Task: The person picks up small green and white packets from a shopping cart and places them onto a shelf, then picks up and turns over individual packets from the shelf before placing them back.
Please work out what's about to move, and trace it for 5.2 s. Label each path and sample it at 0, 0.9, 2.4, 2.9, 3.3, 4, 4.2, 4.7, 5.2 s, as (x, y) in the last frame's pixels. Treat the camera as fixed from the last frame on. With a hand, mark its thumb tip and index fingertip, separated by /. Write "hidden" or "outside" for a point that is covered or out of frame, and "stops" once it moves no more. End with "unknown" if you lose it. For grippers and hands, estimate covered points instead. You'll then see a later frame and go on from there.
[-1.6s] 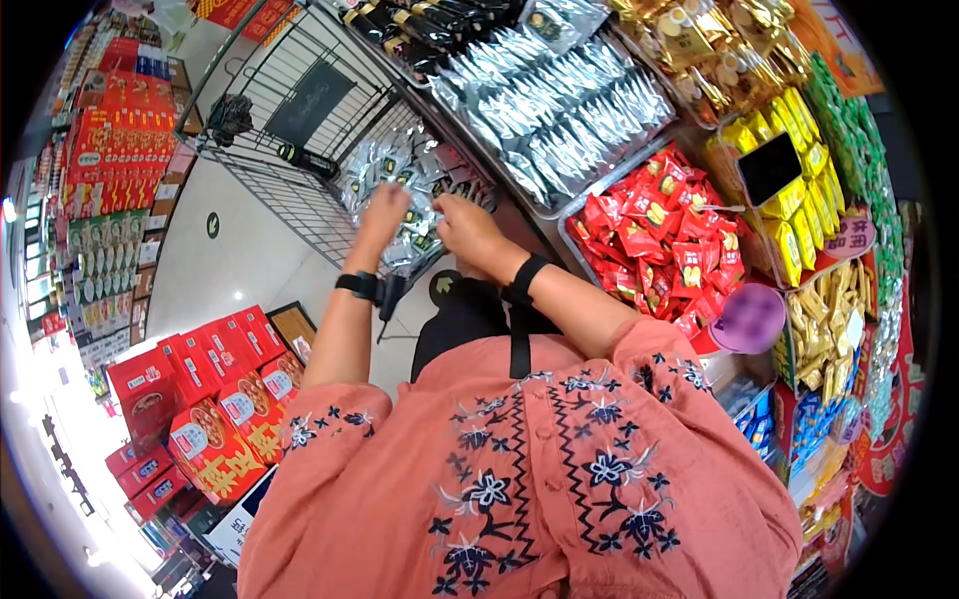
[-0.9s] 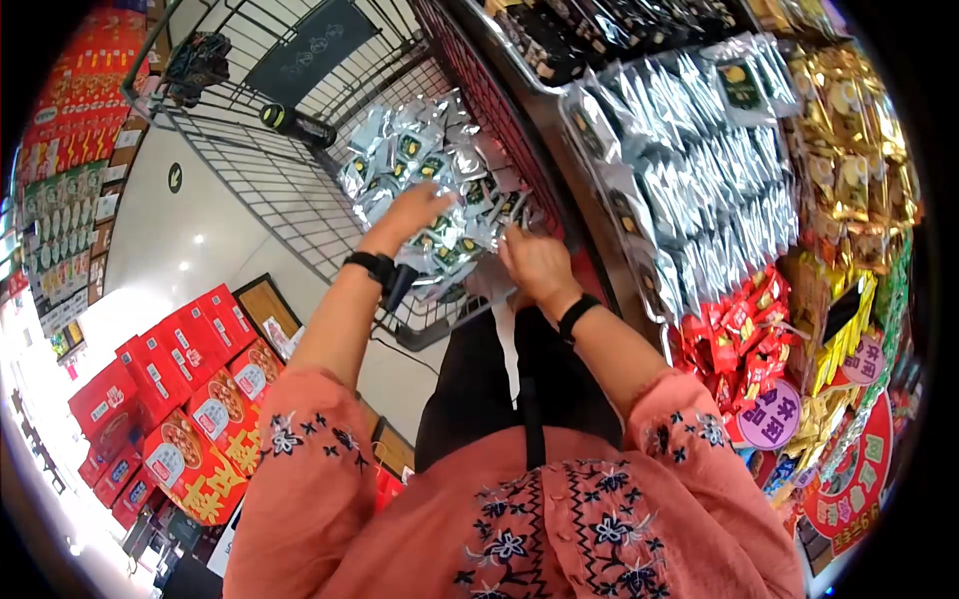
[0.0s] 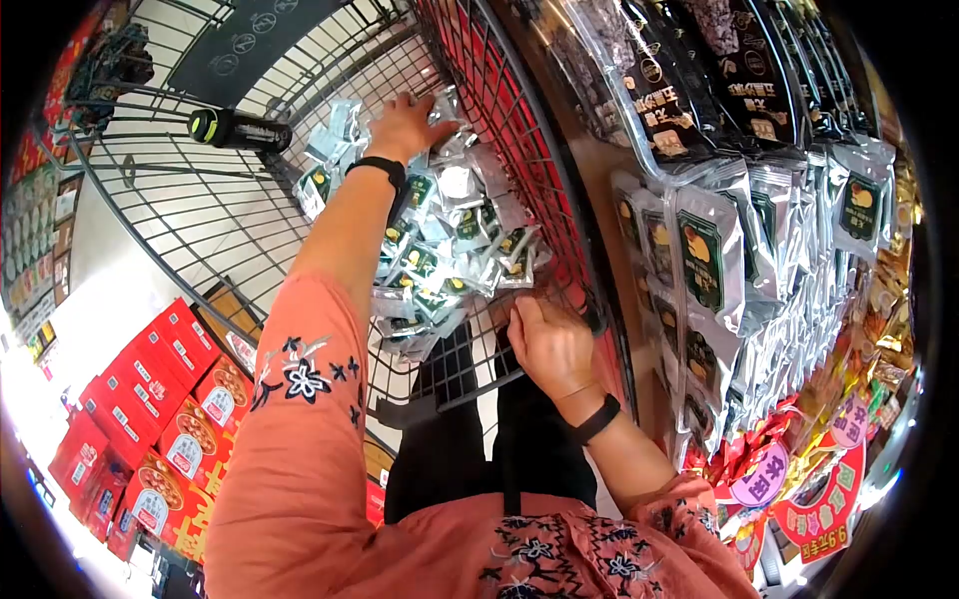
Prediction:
left hand: (454, 127)/(430, 98) (490, 228)/(468, 216) (382, 170)/(342, 143) (374, 186)/(343, 168) (376, 227)/(360, 213) (431, 292)/(397, 275) (387, 193)/(353, 179) (393, 164)/(337, 153) (394, 176)/(346, 157)

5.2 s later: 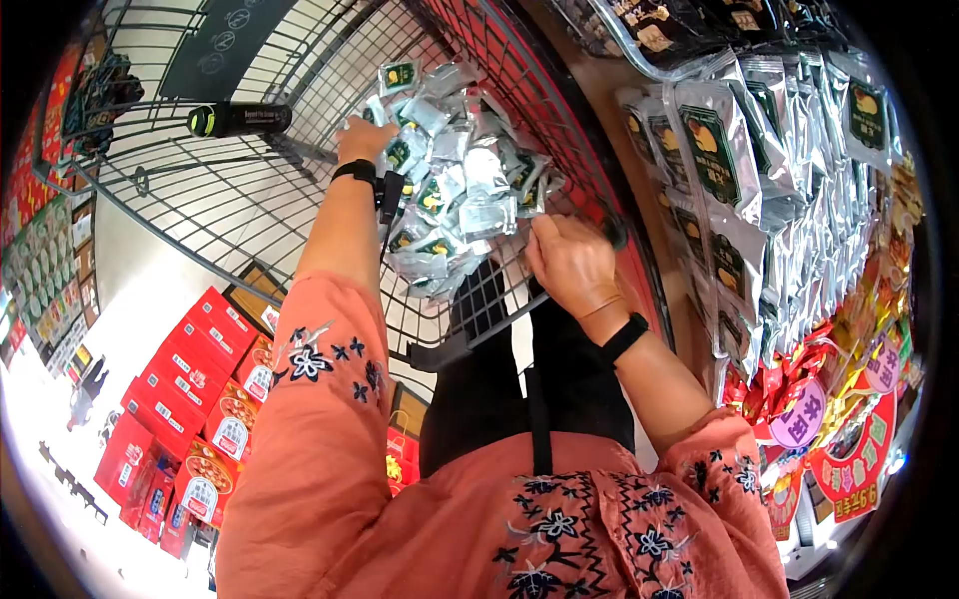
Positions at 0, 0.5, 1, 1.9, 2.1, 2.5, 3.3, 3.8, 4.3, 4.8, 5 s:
silver packet with green label: (397, 76) (397, 76) (397, 76) (519, 168) stops
silver packet with green label: hidden hidden hidden (383, 137) (391, 132) (415, 119) (391, 127) (486, 229) (487, 218) stops
small silver packet: hidden hidden hidden hidden hidden hidden hidden (349, 141) (349, 141) (352, 130) (365, 103)
left hand: (398, 129)/(349, 120) (380, 137)/(358, 130) (417, 111)/(399, 76) (403, 104)/(378, 98) (415, 98)/(379, 92) (432, 101)/(403, 99) (382, 98)/(375, 114) (479, 214)/(461, 222) (458, 181)/(449, 177) (358, 137)/(334, 137) (366, 104)/(353, 108)

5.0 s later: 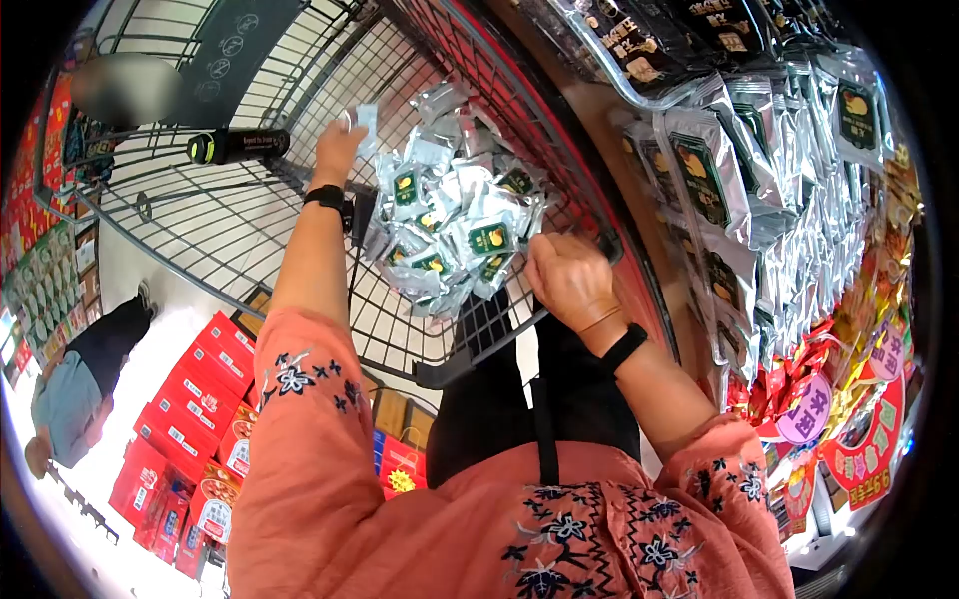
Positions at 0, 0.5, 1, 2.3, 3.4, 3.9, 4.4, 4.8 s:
small silver packet: hidden hidden hidden (362, 235) (367, 236) (363, 244) (454, 290) (454, 290)
left hand: (364, 128)/(351, 132) (446, 101)/(422, 91) (460, 113)/(446, 119) (485, 243)/(480, 246) (360, 231)/(357, 210) (344, 222)/(350, 213) (391, 177)/(367, 170) (393, 182)/(373, 175)

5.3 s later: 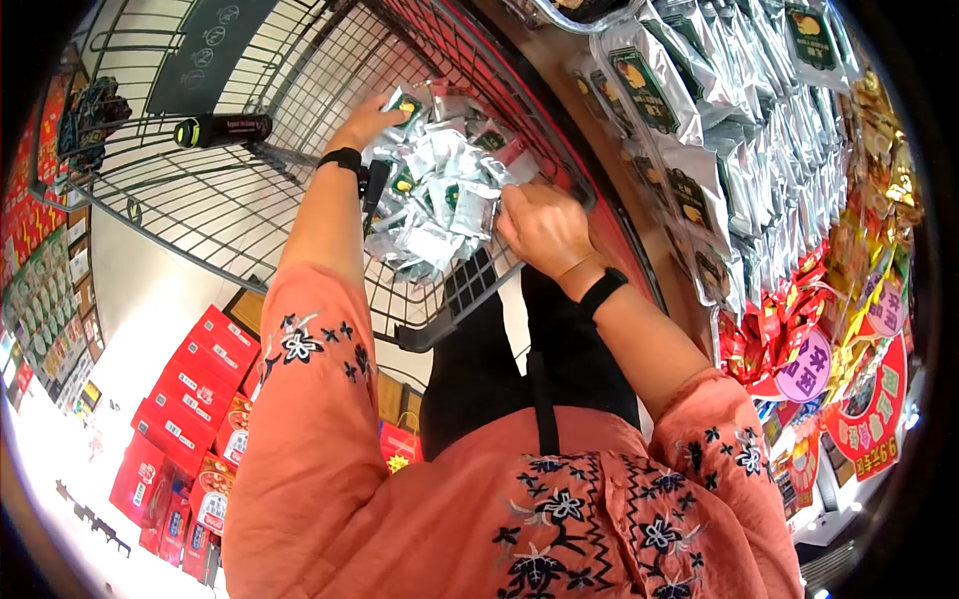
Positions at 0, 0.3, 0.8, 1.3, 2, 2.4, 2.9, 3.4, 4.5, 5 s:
silver packet with green label: (403, 109) (386, 109) (434, 285) (434, 304) hidden (853, 496) (876, 461) hidden hidden hidden
left hand: (406, 115)/(401, 107) (387, 119)/(375, 112) (425, 273)/(421, 250) (427, 282)/(416, 254) (834, 460)/(845, 414) (817, 437)/(851, 434) (869, 400)/(855, 339) (897, 345)/(895, 283) (872, 183)/(854, 177) unknown
right hand: (506, 210)/(517, 208) (506, 211)/(517, 208) (506, 210)/(516, 205) (548, 292)/(542, 279) (828, 435)/(806, 399) (857, 392)/(849, 366) (865, 394)/(872, 360) (852, 390)/(889, 369) (880, 213)/(866, 191) (845, 139)/(828, 116)

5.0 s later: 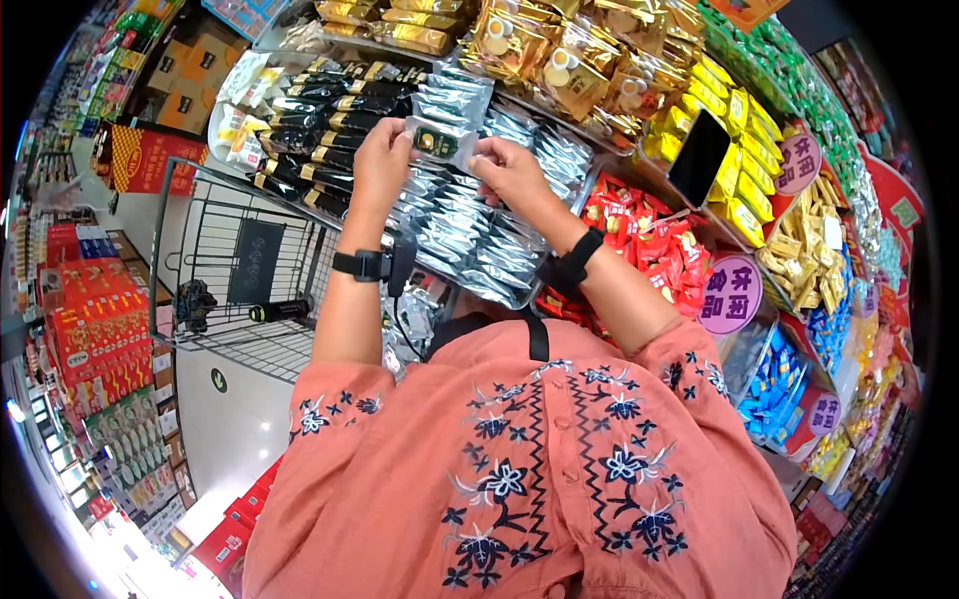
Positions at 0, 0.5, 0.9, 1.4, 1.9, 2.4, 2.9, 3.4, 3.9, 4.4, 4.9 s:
left hand: (410, 133)/(415, 131) (441, 140)/(401, 113) (440, 138)/(400, 113) (447, 129)/(400, 107) (441, 132)/(397, 116) (448, 152)/(433, 119) (448, 158)/(425, 120) (342, 229)/(330, 217) (402, 315)/(392, 313) (426, 321)/(401, 318) (409, 330)/(400, 335)
right hand: (469, 162)/(468, 157) (471, 152)/(467, 139) (469, 156)/(476, 132) (466, 157)/(471, 127) (469, 161)/(477, 129) (467, 159)/(473, 129) (470, 167)/(473, 141) (479, 202)/(468, 187) (433, 287)/(426, 284) (448, 290)/(442, 285) (447, 293)/(440, 290)

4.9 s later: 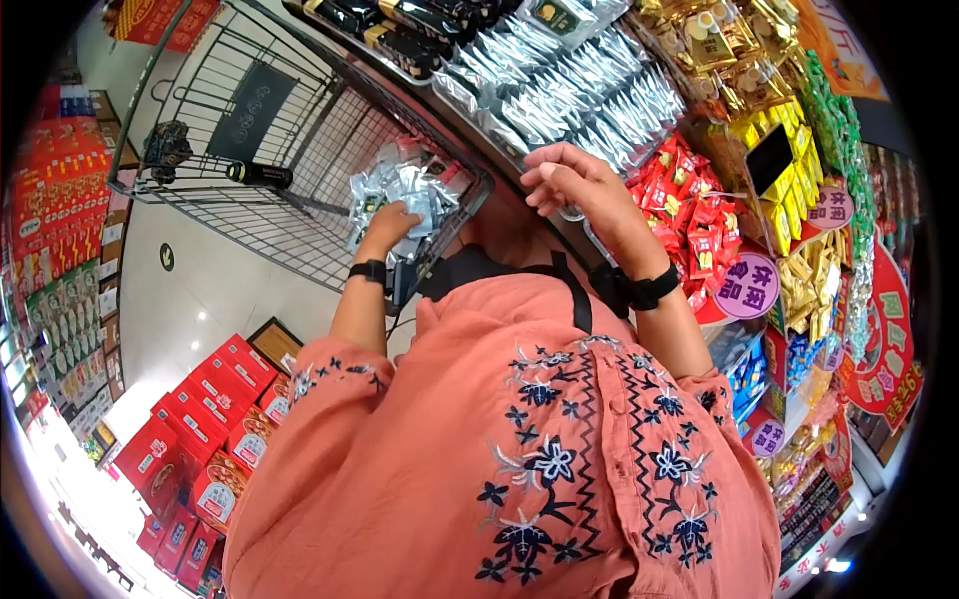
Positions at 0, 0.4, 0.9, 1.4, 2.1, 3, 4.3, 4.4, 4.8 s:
silver packet with green label: (415, 214) (448, 146) (613, 181) (633, 243) (569, 56) (554, 19) stops
left hand: (420, 218)/(406, 223) (435, 157)/(437, 116) (557, 175)/(563, 150) (649, 215)/(636, 180) (551, 47)/(540, 39) (557, 21)/outside (562, 26)/outside stops
right hand: (548, 166)/(529, 163) (568, 133)/(524, 143) (666, 176)/(639, 149) (661, 223)/(642, 190) (597, 73)/(595, 80) (577, 33)/(580, 38) (598, 32)/(594, 32) (597, 32)/(592, 32) (605, 47)/(600, 44)

